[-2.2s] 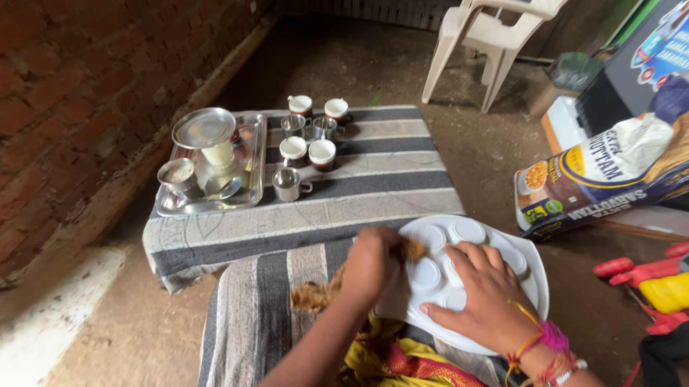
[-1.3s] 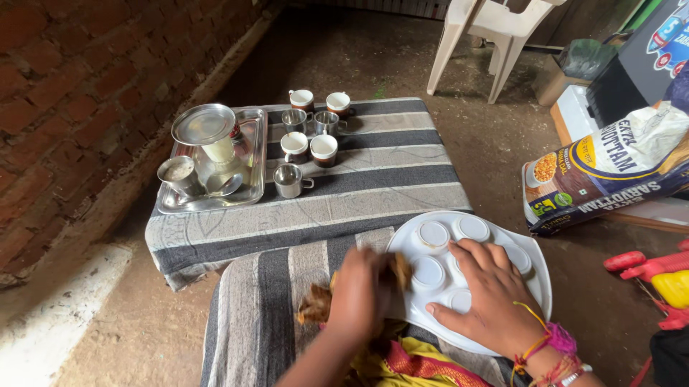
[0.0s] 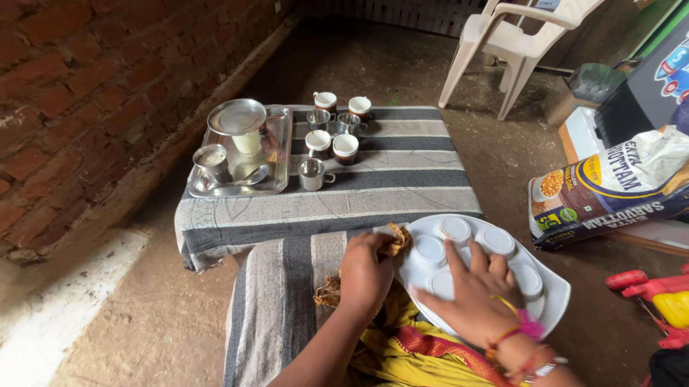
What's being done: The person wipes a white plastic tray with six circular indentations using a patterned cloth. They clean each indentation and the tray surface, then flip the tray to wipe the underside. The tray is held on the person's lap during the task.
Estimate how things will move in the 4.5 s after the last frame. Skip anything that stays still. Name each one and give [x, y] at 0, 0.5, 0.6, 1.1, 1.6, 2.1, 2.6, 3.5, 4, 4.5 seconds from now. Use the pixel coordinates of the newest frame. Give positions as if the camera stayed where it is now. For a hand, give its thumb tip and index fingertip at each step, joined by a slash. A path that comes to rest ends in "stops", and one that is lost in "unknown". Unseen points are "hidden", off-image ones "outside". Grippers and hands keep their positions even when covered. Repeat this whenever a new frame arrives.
white plastic tray with six indentations: [479, 277] [483, 278] [478, 276] [473, 277] [476, 274] [472, 272] [477, 273] [461, 276] [472, 282] [481, 287]
brown patterned cloth: [355, 274] [353, 287] [355, 287] [363, 288] [347, 290] [348, 288] [347, 278] [319, 282] [323, 280] hidden
yellow cloth with red border: [415, 349] [415, 349] [415, 349] [415, 349] [415, 349] [415, 349] [415, 349] [415, 349] [415, 349] [414, 293]
left hand: [388, 255]/[392, 241] [397, 277]/[403, 263] [416, 290]/[422, 276] [427, 316]/[419, 303] [398, 267]/[397, 268] [396, 290]/[403, 288] [385, 252]/[386, 247] [341, 276]/[329, 269] [391, 297]/[365, 274] [348, 247]/[348, 251]
right hand: [420, 299]/[449, 241] [430, 321]/[443, 245] [431, 319]/[444, 243] [432, 321]/[445, 245] [428, 318]/[445, 246] [427, 314]/[442, 245] [431, 317]/[442, 247] [437, 319]/[447, 246] [459, 329]/[458, 246] [447, 301]/[464, 251]

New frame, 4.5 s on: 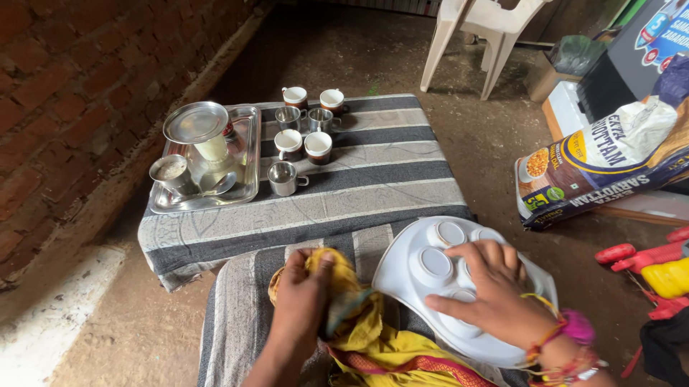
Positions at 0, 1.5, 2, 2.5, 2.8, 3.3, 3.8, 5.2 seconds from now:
yellow cloth with red border: [366, 328] [395, 348] [398, 350] [406, 360] [400, 358] [400, 361] [423, 367] [430, 375]
left hand: [326, 257]/[328, 260] [400, 242]/[386, 250] [385, 274]/[374, 279] [381, 309]/[368, 317] [398, 238]/[387, 240] [389, 274]/[384, 270] [430, 351]/[435, 336] [420, 328]/[421, 323]
right hand: [432, 306]/[449, 252] [427, 318]/[413, 251] [425, 322]/[412, 259] [424, 326]/[410, 258] [422, 320]/[412, 253] [423, 346]/[412, 247] [431, 353]/[419, 244] [428, 351]/[422, 240]

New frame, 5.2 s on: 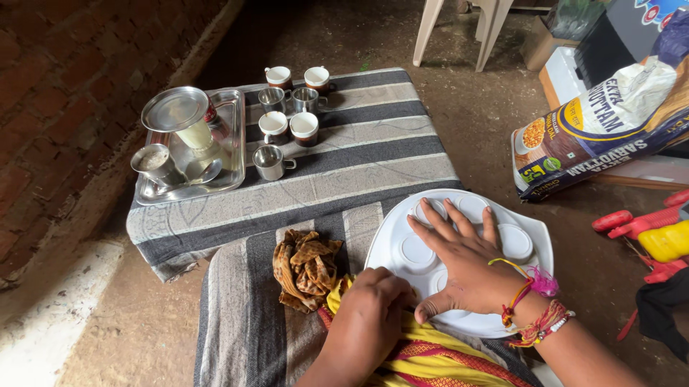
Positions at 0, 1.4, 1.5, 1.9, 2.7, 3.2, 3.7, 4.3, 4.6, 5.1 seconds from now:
brown patterned cloth: [306, 269] [306, 269] [306, 269] [307, 256] [364, 278] [352, 255] [350, 240] [354, 236] [345, 251] [335, 266]
yellow cloth with red border: [415, 346] [415, 344] [414, 342] [384, 329] stops
left hand: [408, 302]/[409, 297] [404, 302]/[404, 297] [402, 308]/[407, 305] [327, 279]/[325, 262] [376, 286]/[378, 268] [378, 244]/[382, 234] [382, 219]/[389, 202] [365, 238]/[371, 230] [377, 234]/[375, 227] [378, 255]/[387, 248]
right hand: [417, 324]/[409, 216] [412, 315]/[403, 214] [410, 312]/[404, 211] [412, 300]/[409, 211] [413, 296]/[408, 210] [411, 301]/[409, 217] [408, 300]/[408, 217] [402, 253]/[404, 206] [406, 285]/[408, 207] [405, 299]/[406, 205]

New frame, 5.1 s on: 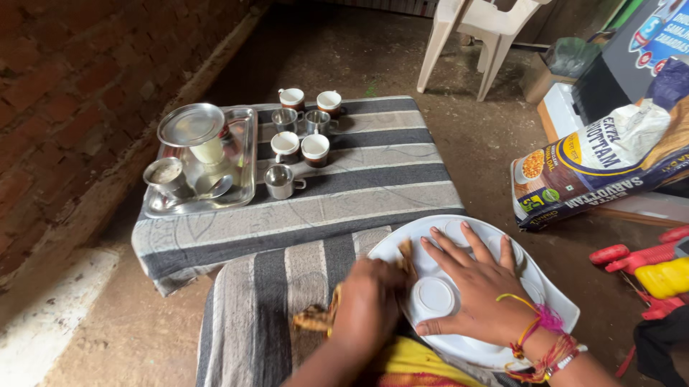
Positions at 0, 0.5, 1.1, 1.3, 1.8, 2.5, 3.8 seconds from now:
white plastic tray with six indentations: [474, 288] [470, 287] [460, 290] [467, 289] [464, 289] stops
brown patterned cloth: [350, 296] [350, 305] [360, 305] [317, 288] [278, 306] [285, 312] [285, 312]
yellow cloth with red border: [407, 363] [407, 363] [407, 363] [407, 363] [407, 363] [399, 345] [441, 384]
left hand: [393, 286]/[403, 279] [393, 304]/[401, 296] [376, 303]/[384, 294] [312, 262]/[307, 229] [346, 283]/[341, 273] [378, 274]/[377, 252] [417, 334]/[429, 303]
right hand: [419, 333]/[422, 236] [418, 333]/[420, 239] [408, 310]/[423, 228] [402, 291]/[441, 230] [420, 277]/[437, 233] [415, 277]/[431, 224] [413, 278]/[431, 225]

